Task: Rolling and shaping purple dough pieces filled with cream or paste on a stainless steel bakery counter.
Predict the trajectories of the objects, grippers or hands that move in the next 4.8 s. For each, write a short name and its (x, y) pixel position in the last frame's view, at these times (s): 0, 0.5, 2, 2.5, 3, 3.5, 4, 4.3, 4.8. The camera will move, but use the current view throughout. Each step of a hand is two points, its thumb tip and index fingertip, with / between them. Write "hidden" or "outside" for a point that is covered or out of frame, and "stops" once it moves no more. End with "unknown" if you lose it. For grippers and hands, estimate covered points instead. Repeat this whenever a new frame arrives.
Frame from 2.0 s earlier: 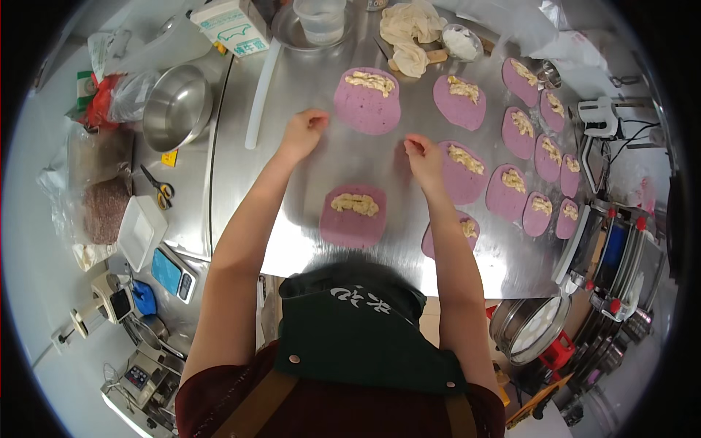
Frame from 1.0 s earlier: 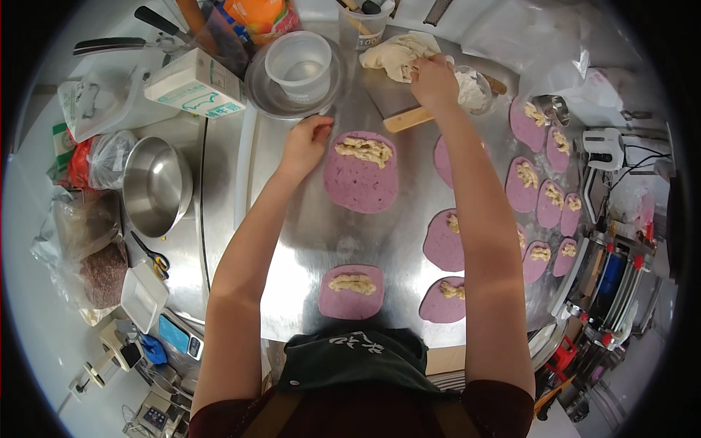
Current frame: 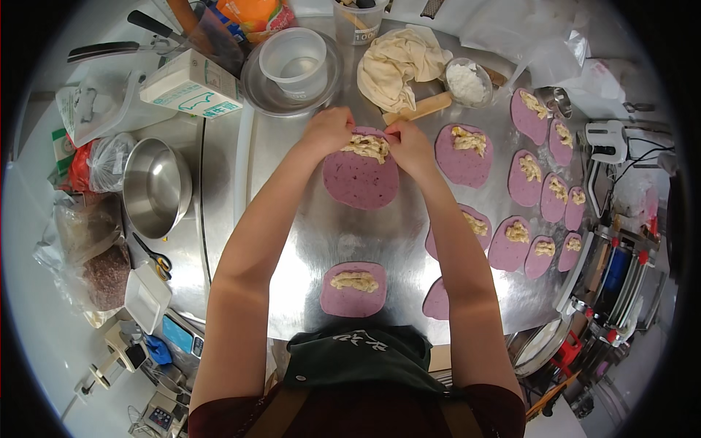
left hand: (346, 127)/(349, 125) (354, 129)/(354, 127) (362, 129)/(357, 126) (360, 135)/(360, 131) (349, 159)/(361, 150) (342, 146)/(349, 135) (351, 139)/(353, 138) (350, 142)/(351, 140) (351, 146)/(359, 137)
right hand: (389, 137)/(387, 133) (390, 137)/(387, 132) (384, 136)/(383, 133) (390, 141)/(388, 140) (387, 149)/(387, 145) (373, 148)/(374, 141) (371, 149)/(373, 144) (373, 152)/(374, 143) (374, 156)/(374, 146)

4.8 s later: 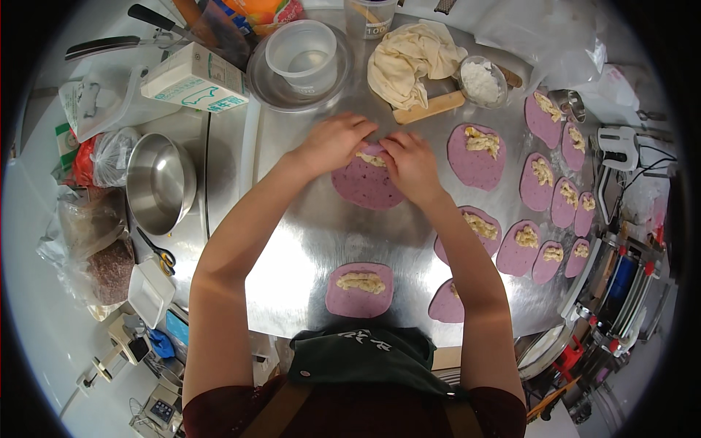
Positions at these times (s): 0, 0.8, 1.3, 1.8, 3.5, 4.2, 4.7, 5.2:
left hand: (360, 143)/(368, 134) (357, 162)/(370, 139) (369, 168)/(383, 147) (373, 162)/(383, 140) (342, 144)/(351, 123) (355, 141)/(354, 138) (354, 147)/(366, 134) (350, 167)/(364, 150)
right hand: (383, 154)/(384, 144) (374, 179)/(381, 143) (386, 166)/(391, 135) (390, 165)/(393, 141) (401, 153)/(403, 134) (386, 151)/(389, 147) (381, 156)/(383, 142) (383, 172)/(382, 157)

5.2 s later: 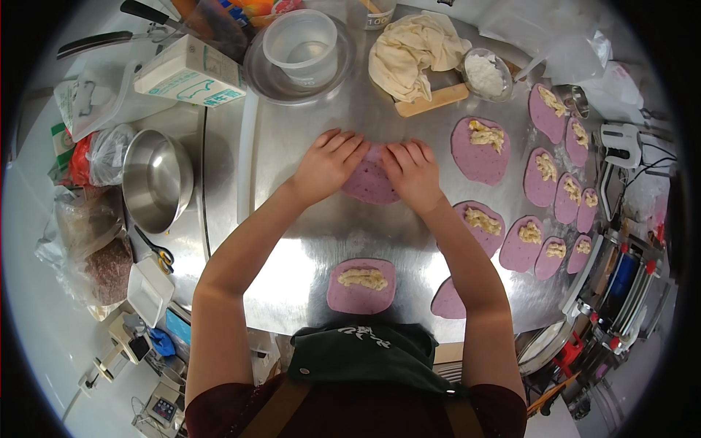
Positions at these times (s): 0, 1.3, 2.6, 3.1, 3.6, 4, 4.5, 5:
left hand: (352, 161)/(366, 143) (361, 155)/(368, 143) (361, 182)/(376, 155) (377, 164)/(380, 144) (370, 163)/(381, 146) (363, 171)/(378, 153) (367, 169)/(373, 140) (369, 190)/(374, 161)
right hand: (385, 165)/(385, 150) (384, 165)/(385, 146) (388, 184)/(388, 160) (388, 168)/(389, 146) (393, 167)/(389, 148) (397, 173)/(390, 157) (387, 174)/(391, 149) (385, 190)/(383, 167)

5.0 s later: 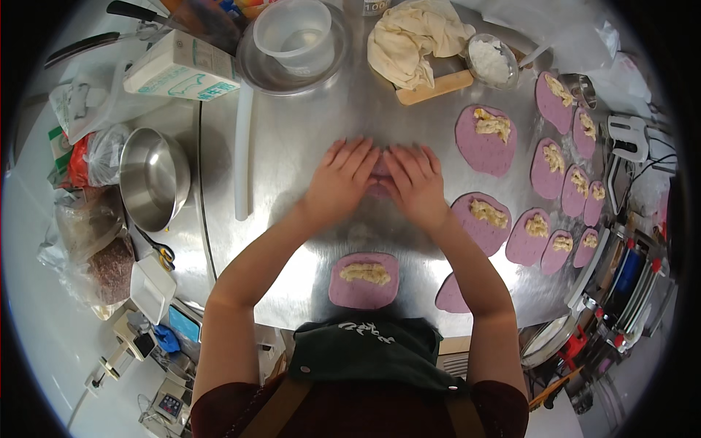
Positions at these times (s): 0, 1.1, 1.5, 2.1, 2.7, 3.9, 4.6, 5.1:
purple dough piece with filling: (380, 175) (377, 180) (374, 183) (373, 191) (371, 201) (377, 217) (362, 209) (355, 201)
left hand: (371, 182)/(376, 152) (366, 200)/(371, 167) (362, 209)/(367, 174) (359, 220)/(365, 185) (359, 232)/(362, 199) (362, 236)/(371, 207) (298, 219)/(293, 203) (327, 205)/(324, 190)
right hand: (387, 182)/(385, 158) (380, 199)/(383, 171) (381, 208)/(382, 180) (379, 220)/(380, 193) (377, 235)/(378, 207) (404, 234)/(415, 212) (385, 234)/(389, 211) (343, 208)/(342, 189)

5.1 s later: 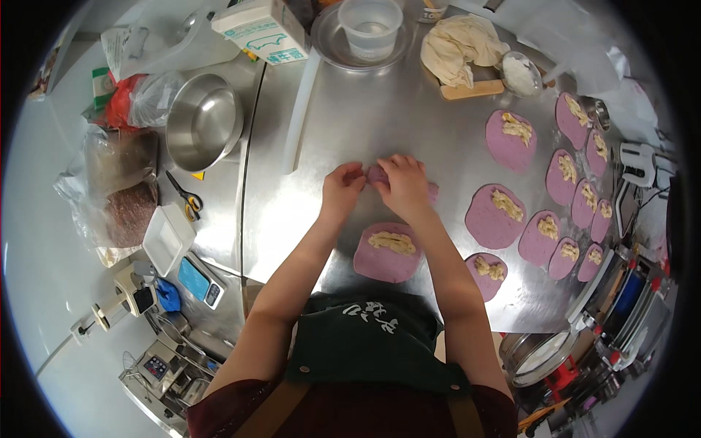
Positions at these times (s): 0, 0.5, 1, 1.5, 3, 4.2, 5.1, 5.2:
left hand: (362, 179)/(361, 165) (368, 185)/(375, 172) (370, 182)/(371, 167) (373, 173)/(373, 167) (370, 177)/(370, 173) (365, 176)/(363, 168) (373, 173)/(373, 169) (373, 173)/(373, 171)
right hand: (377, 182)/(380, 164) (383, 184)/(385, 172) (381, 187)/(382, 169) (381, 171)/(380, 169) (379, 171)/(379, 170) (391, 190)/(394, 173) (386, 188)/(388, 167) (386, 188)/(388, 164)

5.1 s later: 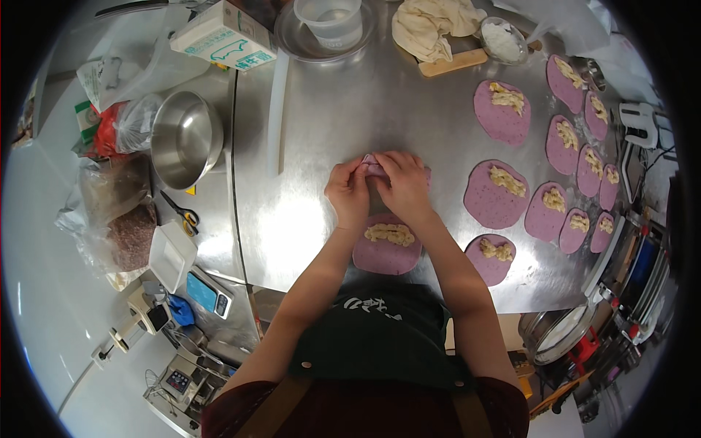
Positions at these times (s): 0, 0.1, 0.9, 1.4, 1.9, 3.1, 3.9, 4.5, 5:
left hand: (362, 165)/(361, 161) (361, 165)/(361, 163) (363, 181)/(353, 157) (361, 191)/(361, 177) (355, 221)/(352, 208) (298, 144)/(309, 134) (310, 106)/(334, 86) (286, 92)/(312, 64) (326, 96)/(330, 78)
right hand: (377, 178)/(376, 156) (377, 179)/(376, 154) (378, 142)/(373, 129) (551, 117)/(551, 117) (490, 46)/(487, 44) (341, 100)/(338, 99) (309, 125)/(321, 92) (350, 99)/(347, 89) (336, 98)/(341, 86)

